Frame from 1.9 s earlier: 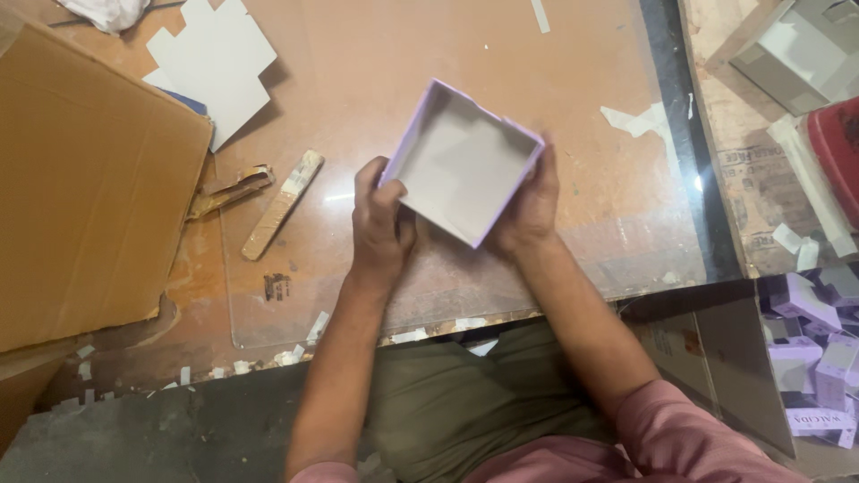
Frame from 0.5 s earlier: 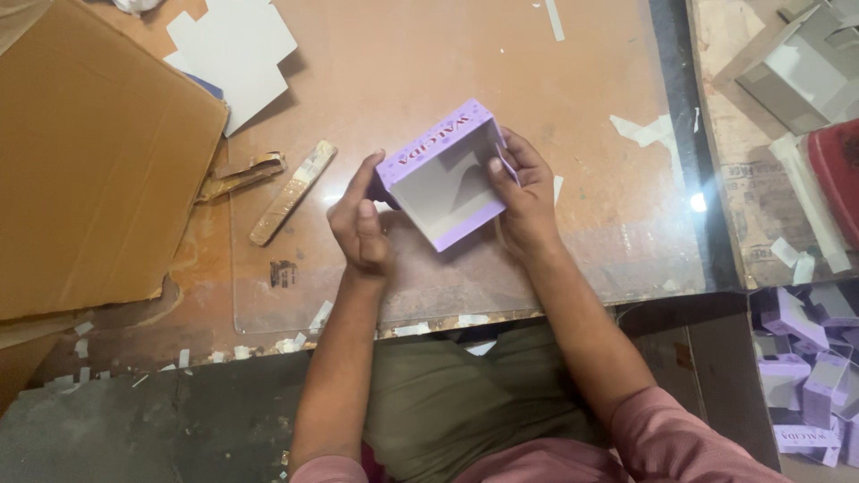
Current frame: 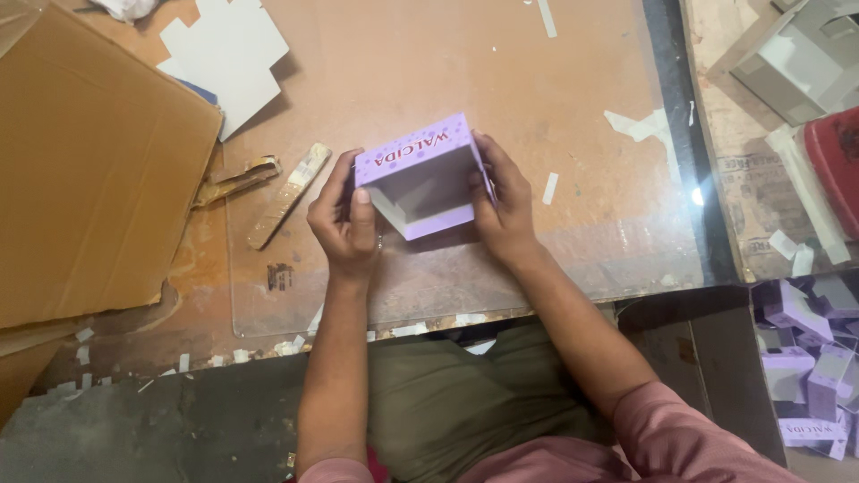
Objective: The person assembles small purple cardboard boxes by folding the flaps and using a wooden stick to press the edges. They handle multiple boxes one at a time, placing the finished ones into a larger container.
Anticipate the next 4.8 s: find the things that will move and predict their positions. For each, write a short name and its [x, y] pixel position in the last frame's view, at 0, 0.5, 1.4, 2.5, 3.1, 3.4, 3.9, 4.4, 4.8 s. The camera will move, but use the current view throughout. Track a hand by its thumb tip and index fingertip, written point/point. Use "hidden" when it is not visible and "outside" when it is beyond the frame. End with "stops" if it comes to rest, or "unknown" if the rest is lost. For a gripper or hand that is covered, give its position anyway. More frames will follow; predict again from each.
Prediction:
purple cardboard box: [424, 177] [389, 207] [556, 207] hidden hidden hidden hidden hidden hidden
flat wooden stick: [289, 196] [289, 196] [289, 196] [303, 208] [321, 172] [337, 102] [330, 72] [332, 62] [325, 31]
left hand: [363, 189]/[360, 152] [354, 182]/[355, 156] [381, 173]/[314, 128] [328, 186]/[321, 176] [328, 144]/[316, 139] [349, 85]/[343, 76] [363, 70]/[354, 48] [360, 67]/[350, 43] [348, 20]/[347, 4]
right hand: [474, 175]/[477, 138] [414, 260]/[442, 197] [591, 199]/[620, 168] [576, 45]/[483, 59] outside outside outside [525, 61]/[553, 28] [528, 136]/[556, 99]

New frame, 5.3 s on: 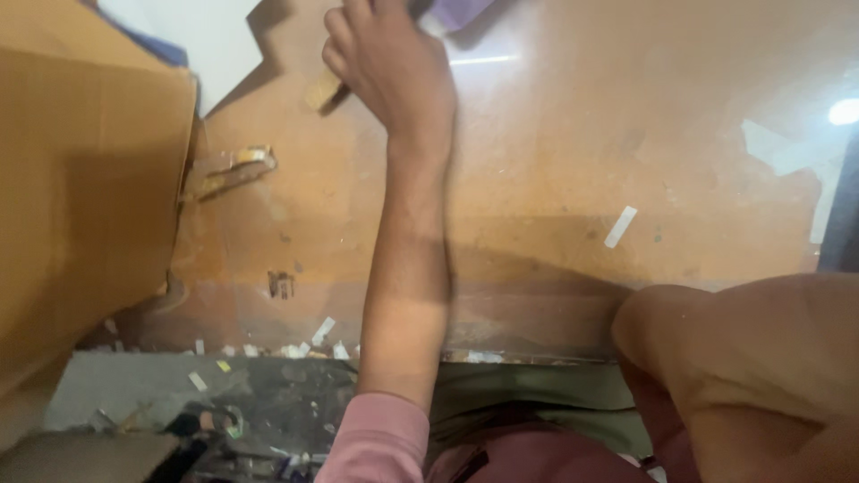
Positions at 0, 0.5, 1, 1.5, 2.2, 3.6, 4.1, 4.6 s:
purple cardboard box: [459, 12] [459, 12] [458, 26] [484, 152] [487, 263] [452, 239] [458, 255] [449, 283]
flat wooden stick: [360, 54] [357, 69] [321, 99] [293, 194] [459, 425] [482, 476] [430, 404] [375, 420]
left hand: [397, 23]/outside [398, 58]/[383, 18] [333, 68]/[321, 33] [312, 148]/[265, 99] [459, 349]/[484, 312] [487, 403]/[503, 360] [442, 340]/[451, 297] [383, 334]/[370, 297]
right hand: [608, 307]/[680, 251] [625, 300]/[729, 234] [413, 159]/[431, 92] [535, 223]/[509, 217] [535, 355]/[511, 334] [493, 336]/[480, 327] [507, 351]/[483, 315] [505, 371]/[475, 346]

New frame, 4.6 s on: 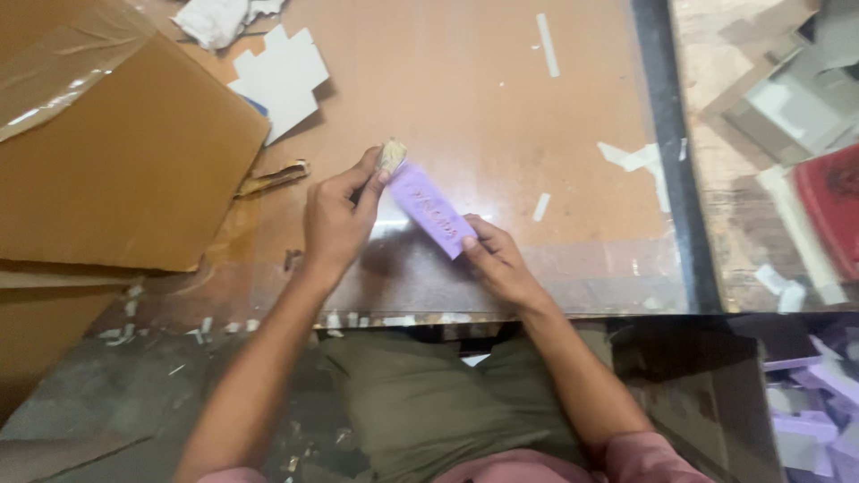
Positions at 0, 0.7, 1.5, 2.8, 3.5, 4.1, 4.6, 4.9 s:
purple cardboard box: [429, 212] [455, 206] [412, 165] [437, 35] [438, 32] [436, 34] [436, 29] [436, 39]
flat wooden stick: [370, 184] [407, 243] [373, 224] [391, 37] [390, 34] [386, 32] [363, 13] [304, 16]
left hand: [380, 163]/[375, 140] [420, 241]/[423, 210] [382, 221]/[366, 200] [407, 23]/[387, 14] [399, 25]/[378, 14] [396, 22]/[378, 22] outside [310, 4]/[310, 3]
right hand: [463, 234]/[443, 226] [461, 252]/[455, 232] [443, 204]/[441, 203] [465, 46]/[460, 41] [464, 38]/[449, 47] stops

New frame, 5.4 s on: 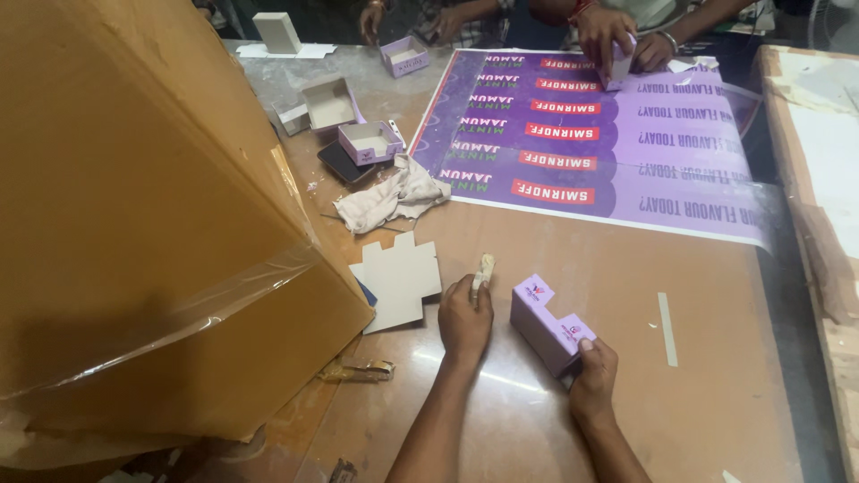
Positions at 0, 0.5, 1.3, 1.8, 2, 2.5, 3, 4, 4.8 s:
purple cardboard box: [552, 326] [548, 419] outside outside outside outside outside outside outside
flat wooden stick: [478, 288] [452, 341] outside outside outside outside outside outside outside
left hand: [483, 283]/[477, 278] [462, 349]/[467, 342] outside outside outside outside outside outside outside
right hand: [586, 342]/[566, 339] [576, 452]/[555, 440] outside outside outside outside outside outside outside

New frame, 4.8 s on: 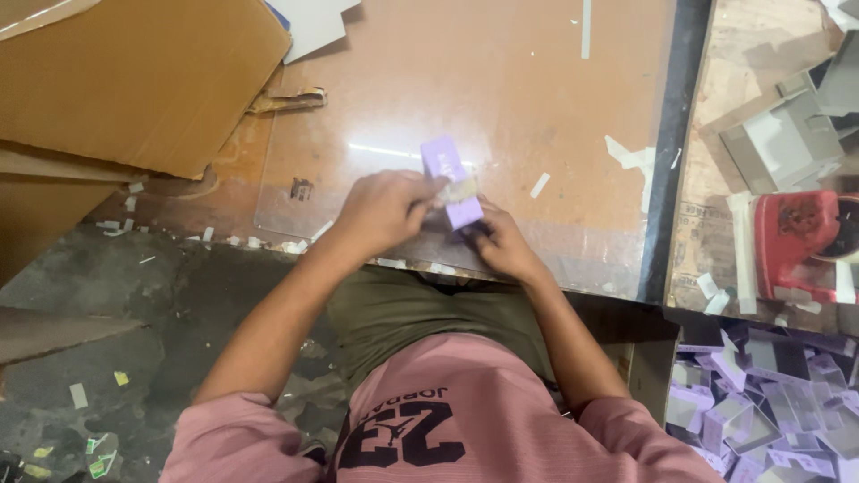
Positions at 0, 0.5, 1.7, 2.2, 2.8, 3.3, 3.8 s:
flat wooden stick: [432, 203] [431, 211] [462, 214] [418, 128] [437, 238] [397, 177] [433, 231]
left hand: [428, 200]/[448, 179] [438, 213]/[458, 188] [462, 234]/[474, 213] [439, 152]/[455, 145] [438, 251]/[449, 228] [417, 157]/[422, 141] [439, 254]/[453, 230]
right hand: [465, 233]/[456, 221] [458, 230]/[454, 219] [439, 226]/[491, 187] [427, 234]/[508, 186] [454, 224]/[500, 181] [428, 237]/[499, 186] [452, 223]/[494, 183]

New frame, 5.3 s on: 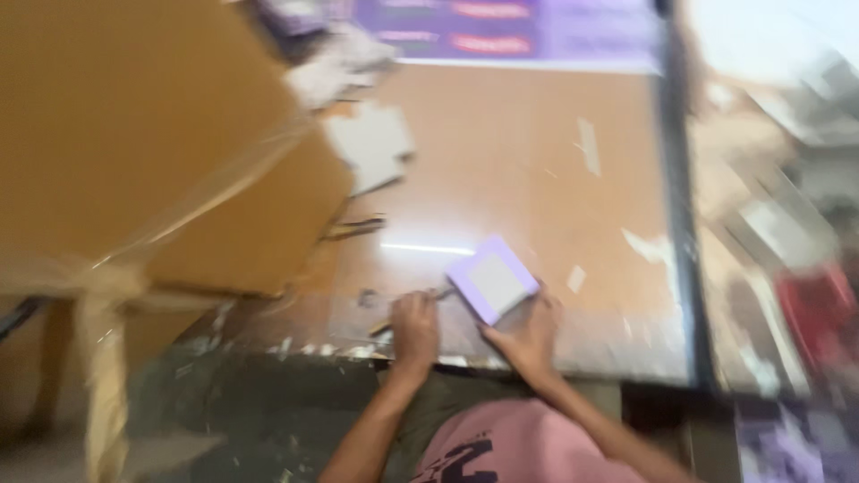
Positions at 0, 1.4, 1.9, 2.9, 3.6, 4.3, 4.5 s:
purple cardboard box: [493, 280] [591, 288] [592, 294] [803, 450] hidden hidden hidden
flat wooden stick: [409, 311] [484, 292] [507, 302] [476, 280] [478, 279] [477, 283] [470, 285]
left hand: [430, 304]/[431, 290] [505, 294]/[507, 270] [530, 314]/[530, 276] [491, 278]/[495, 260] [491, 281]/[497, 263] [493, 285]/[498, 266] [486, 287]/[490, 266]
right hand: [479, 321]/[528, 278] [580, 331]/[627, 286] [569, 338]/[621, 301] [744, 455]/outside outside [582, 358]/[588, 350] [538, 332]/[545, 323]

